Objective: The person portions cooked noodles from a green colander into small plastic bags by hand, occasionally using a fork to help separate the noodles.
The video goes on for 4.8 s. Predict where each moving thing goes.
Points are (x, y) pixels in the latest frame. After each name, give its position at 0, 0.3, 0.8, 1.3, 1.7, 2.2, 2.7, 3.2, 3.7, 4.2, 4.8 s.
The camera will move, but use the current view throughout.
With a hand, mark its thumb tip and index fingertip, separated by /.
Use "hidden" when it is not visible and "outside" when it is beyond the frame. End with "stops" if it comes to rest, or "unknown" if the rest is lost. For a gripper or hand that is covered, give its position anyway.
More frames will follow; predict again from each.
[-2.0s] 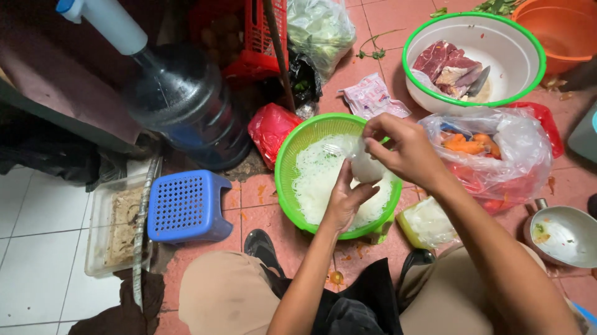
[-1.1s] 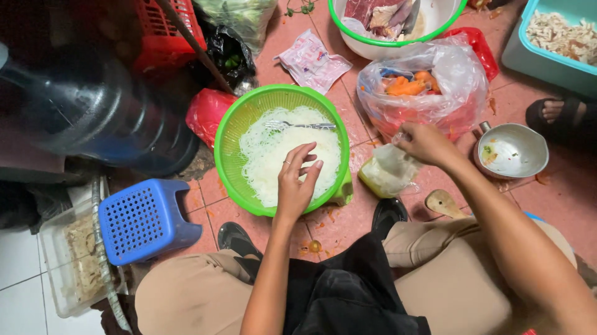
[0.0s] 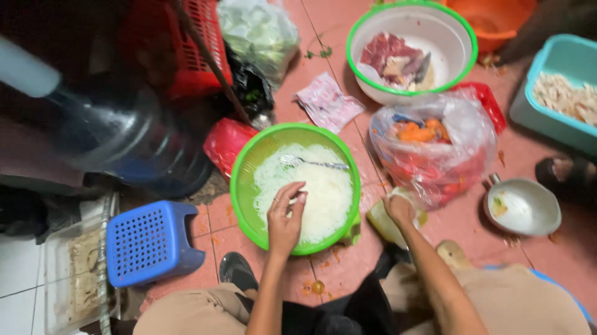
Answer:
folded stack of plastic bags: hidden hidden hidden (395, 193) (395, 204) (396, 197) (402, 213) stops
left hand: (300, 196)/(302, 182) (299, 196)/(301, 184) (296, 195)/(298, 183) (291, 191)/(293, 178) (289, 187)/(290, 173) (289, 190)/(291, 177) (287, 193)/(289, 180) (292, 198)/(293, 186) (292, 203)/(295, 192) (291, 206)/(294, 195) (286, 196)/(289, 184)
right hand: (381, 200)/(387, 204) (385, 204)/(390, 209) (392, 206)/(395, 211) (406, 184)/(407, 188) (415, 201)/(417, 201) (387, 207)/(387, 195) (378, 208)/(376, 203) (378, 219)/(379, 207) (376, 223)/(376, 212) (385, 220)/(382, 216) (397, 198)/(397, 196)

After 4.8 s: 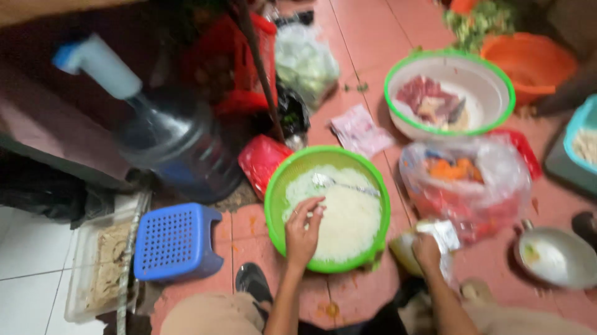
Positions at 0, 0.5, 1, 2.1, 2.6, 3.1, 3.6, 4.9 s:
small clear plastic bag: hidden (421, 248) (431, 215) (359, 195) (317, 216) (326, 207) (339, 223) hidden
left hand: (322, 213)/(326, 203) (322, 208)/(325, 198) (350, 213)/(349, 198) (302, 210)/(282, 198) (329, 221)/(324, 226) (304, 213)/(302, 204) (300, 213)/(318, 191) (345, 210)/(342, 186)
right hand: (418, 240)/(419, 238) (412, 245)/(414, 245) (440, 186)/(435, 191) (354, 166)/(353, 173) (330, 205)/(311, 206) (347, 218)/(343, 198) (346, 193)/(343, 182) (391, 204)/(383, 189)

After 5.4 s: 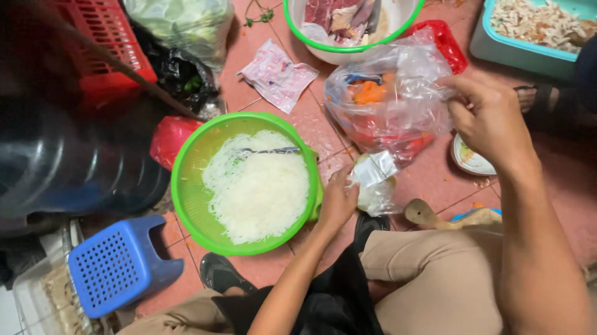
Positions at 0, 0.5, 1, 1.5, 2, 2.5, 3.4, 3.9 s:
small clear plastic bag: (420, 79) (436, 73) (385, 132) (273, 191) (276, 178) (285, 195) (298, 185) (315, 158)
bundle of clear plastic bags: hidden hidden (366, 216) (304, 219) (302, 206) (308, 189) (312, 184) (334, 167)
left hand: (350, 184)/(347, 164) (345, 185)/(346, 182) (333, 204)/(331, 192) (296, 217)/(281, 185) (273, 198)/(264, 185) (290, 205)/(281, 202) (323, 218)/(326, 196) (335, 186)/(339, 155)
right hand: (448, 111)/(435, 92) (456, 101)/(439, 108) (393, 128)/(396, 126) (309, 231)/(295, 196) (318, 220)/(291, 197) (316, 201)/(306, 181) (318, 186)/(318, 166) (336, 175)/(336, 154)

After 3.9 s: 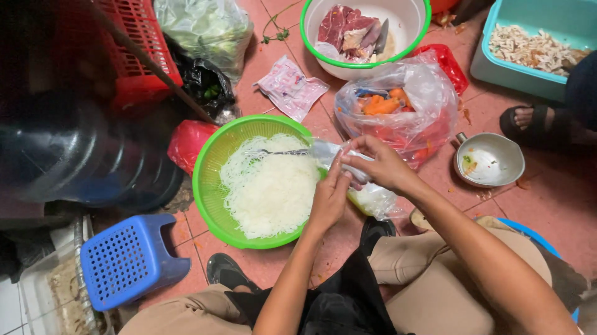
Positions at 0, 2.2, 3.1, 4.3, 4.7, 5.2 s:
small clear plastic bag: (326, 151) (122, 273) hidden (112, 295) stops
bundle of clear plastic bags: (343, 160) (132, 254) hidden (125, 269) stops
folded stack of plastic bags: (382, 172) (382, 172) (372, 171) (352, 246) (347, 241) (368, 177)
left hand: (345, 176)/(349, 148) (132, 256)/(142, 259) (133, 225)/(120, 198) (348, 255)/(349, 255) (345, 253)/(345, 251) (347, 251)/(345, 243)
right hand: (345, 167)/(345, 149) (391, 113)/(393, 106) (373, 178)/(393, 155) (386, 177)/(390, 180) (363, 225)/(363, 219) (378, 179)/(382, 175)

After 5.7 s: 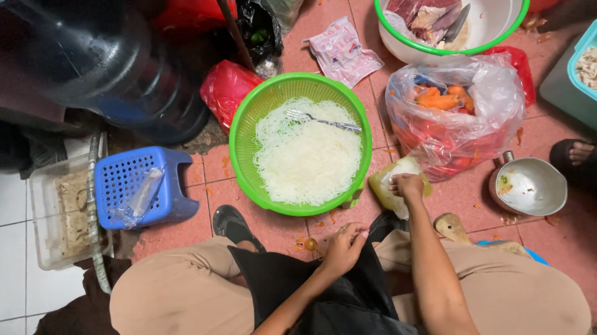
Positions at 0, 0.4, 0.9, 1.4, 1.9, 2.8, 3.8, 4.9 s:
small clear plastic bag: hidden (419, 173) (387, 201) (335, 167) (318, 199) (313, 210) (275, 175) (276, 167)
left hand: (364, 236)/(366, 230) (367, 234)/(369, 227) (376, 217)/(345, 175) (310, 192)/(302, 177) (330, 212)/(319, 195) (299, 204)/(297, 180) (253, 177)/(242, 153) (252, 172)/(252, 146)
right hand: (396, 180)/(391, 180) (434, 165)/(437, 167) (388, 196)/(388, 186) (363, 151)/(359, 151) (330, 206)/(333, 204) (341, 210)/(338, 196) (323, 164)/(321, 158) (322, 159)/(316, 157)

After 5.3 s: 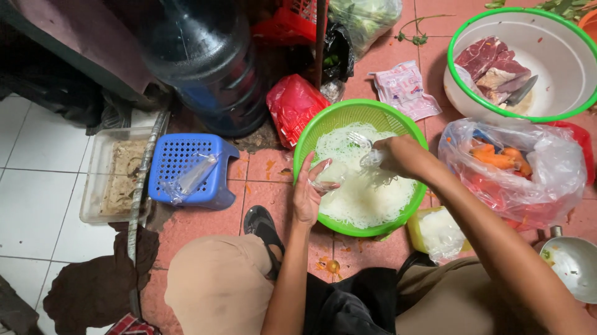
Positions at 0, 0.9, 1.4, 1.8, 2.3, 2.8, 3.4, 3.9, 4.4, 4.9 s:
small clear plastic bag: (329, 176) (354, 182) (356, 181) (356, 181) (352, 185) (352, 183) (345, 178) (347, 180) (344, 180) (347, 185)
handful of white noodles: (375, 162) (396, 145) (374, 164) (365, 169) (355, 183) (358, 183) (345, 180) (349, 181) (344, 181) (347, 187)
left hand: (300, 174)/(311, 154) (311, 186)/(331, 155) (310, 184)/(332, 154) (307, 185)/(328, 154) (309, 187)/(329, 158) (307, 184)/(328, 159) (295, 185)/(316, 159) (298, 184)/(318, 159) (298, 184)/(318, 158) (312, 185)/(329, 157)
right hand: (385, 171)/(375, 152) (428, 143)/(407, 116) (386, 164)/(373, 145) (376, 173)/(366, 154) (362, 190)/(358, 184) (382, 171)/(377, 169) (374, 183)/(365, 155) (371, 167)/(371, 165) (397, 138)/(391, 130) (350, 174)/(354, 170)

